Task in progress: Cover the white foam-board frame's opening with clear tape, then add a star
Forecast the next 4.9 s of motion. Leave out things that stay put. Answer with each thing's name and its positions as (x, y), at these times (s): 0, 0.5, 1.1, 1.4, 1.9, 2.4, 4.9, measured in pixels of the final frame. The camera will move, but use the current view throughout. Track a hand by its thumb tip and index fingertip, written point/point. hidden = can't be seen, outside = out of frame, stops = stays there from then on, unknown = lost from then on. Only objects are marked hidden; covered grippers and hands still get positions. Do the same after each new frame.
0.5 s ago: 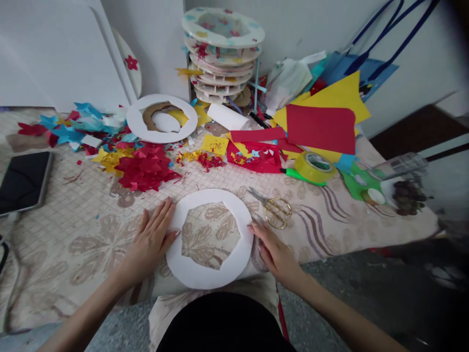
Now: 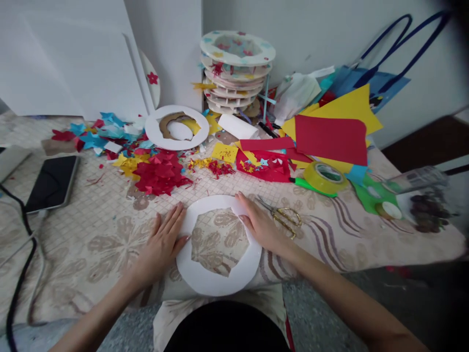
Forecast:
left hand: (187, 236)/(187, 210) (197, 230)/(211, 208) (217, 215)/(222, 202) (247, 208)/(242, 213) (246, 221)/(240, 225) (245, 223)/(245, 223) (159, 236)/(161, 227)
right hand: (243, 216)/(239, 193) (241, 216)/(237, 193) (248, 210)/(243, 201) (247, 217)/(240, 206) (262, 197)/(257, 191) (251, 214)/(245, 215) (322, 153)/(320, 164)

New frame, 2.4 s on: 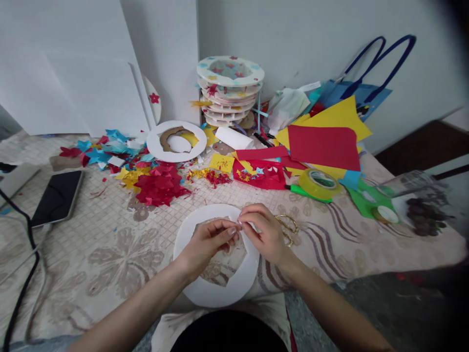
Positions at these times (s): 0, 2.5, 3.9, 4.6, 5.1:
left hand: (239, 231)/(240, 231) (158, 246)/(160, 238) (137, 232)/(144, 227) outside/(8, 275) (108, 224)/(118, 220)
right hand: (246, 222)/(239, 223) (313, 161)/(313, 172) (288, 154)/(290, 156) unknown

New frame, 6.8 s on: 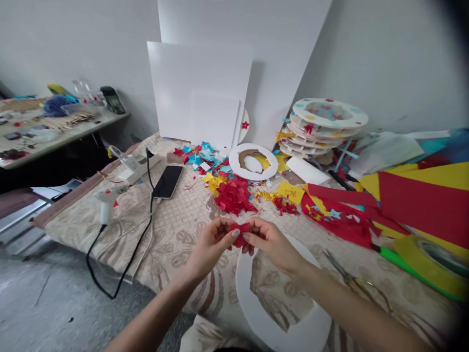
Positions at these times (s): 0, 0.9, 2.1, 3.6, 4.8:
white hot glue gun: (106, 202) (100, 206) (202, 251) (220, 259) (178, 225)
red paper star: (240, 234) (239, 239) (234, 229) (238, 233) (260, 229)
left hand: (239, 229)/(235, 232) (110, 211)/(95, 209) (197, 263)/(198, 256) (208, 274)/(212, 261) (179, 238)/(173, 239)
right hand: (241, 234)/(242, 236) (240, 237)/(244, 240) (237, 224)/(240, 235) (244, 228)/(244, 240) (266, 225)/(266, 234)

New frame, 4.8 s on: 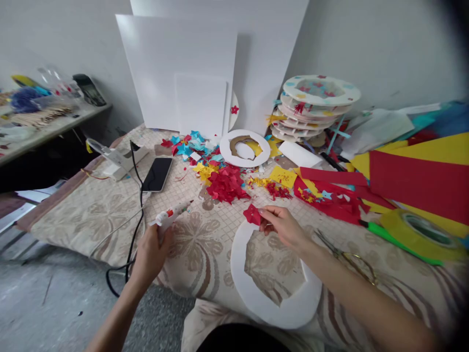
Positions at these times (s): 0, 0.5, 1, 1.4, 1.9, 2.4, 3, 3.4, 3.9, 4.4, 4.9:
yellow paper star: hidden hidden hidden hidden hidden (218, 160) (257, 220) stops
left hand: (172, 229)/(166, 231) (149, 232)/(141, 214) (196, 163)/(196, 165) (211, 169)/(211, 164) (216, 165)/(214, 161) (216, 159)/(213, 163) (251, 217)/(254, 220) stops
right hand: (258, 211)/(259, 219) (261, 209)/(261, 217) (263, 209)/(262, 220) (264, 207)/(262, 219) (264, 207)/(263, 220) (266, 206)/(266, 219) (265, 213)/(263, 224) (264, 215)/(264, 226) stops

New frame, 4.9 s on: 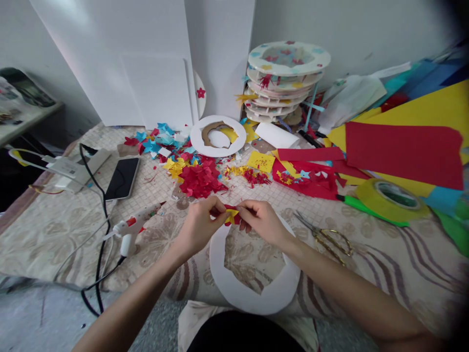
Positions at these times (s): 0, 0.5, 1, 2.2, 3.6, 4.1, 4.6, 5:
red paper star: (232, 213) (232, 215) (231, 214) (231, 215) (244, 238) (245, 232) (241, 232) (240, 230)
yellow paper star: (232, 216) (232, 217) (231, 214) (231, 215) (244, 237) (245, 231) (241, 231) (240, 229)
left hand: (226, 213)/(225, 218) (228, 213)/(226, 217) (230, 205)/(229, 208) (232, 212)/(229, 222) (241, 231)/(236, 241) (223, 233)/(226, 230) (231, 240)/(237, 239) (231, 240)/(237, 238)
right hand: (235, 207)/(239, 220) (232, 210)/(238, 218) (234, 209)/(243, 217) (236, 210)/(243, 218) (260, 241)/(251, 241) (262, 234)/(254, 238) (256, 234)/(251, 241) (254, 233)/(251, 240)

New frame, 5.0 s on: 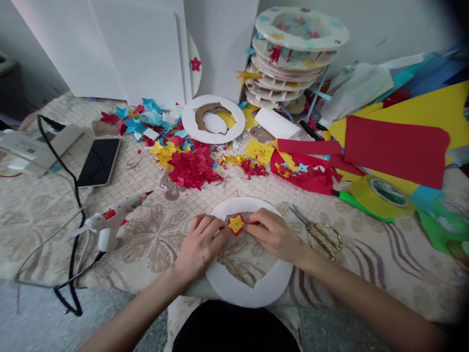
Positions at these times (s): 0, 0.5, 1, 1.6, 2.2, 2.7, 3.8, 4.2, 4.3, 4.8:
right hand: (251, 228)/(247, 234) (249, 226)/(245, 232) (248, 226)/(245, 232) (246, 228)/(242, 232) (245, 237)/(238, 232) (246, 226)/(237, 220) (285, 222)/(279, 204) (279, 220)/(273, 206) (278, 218)/(270, 206) (285, 200)/(277, 197)

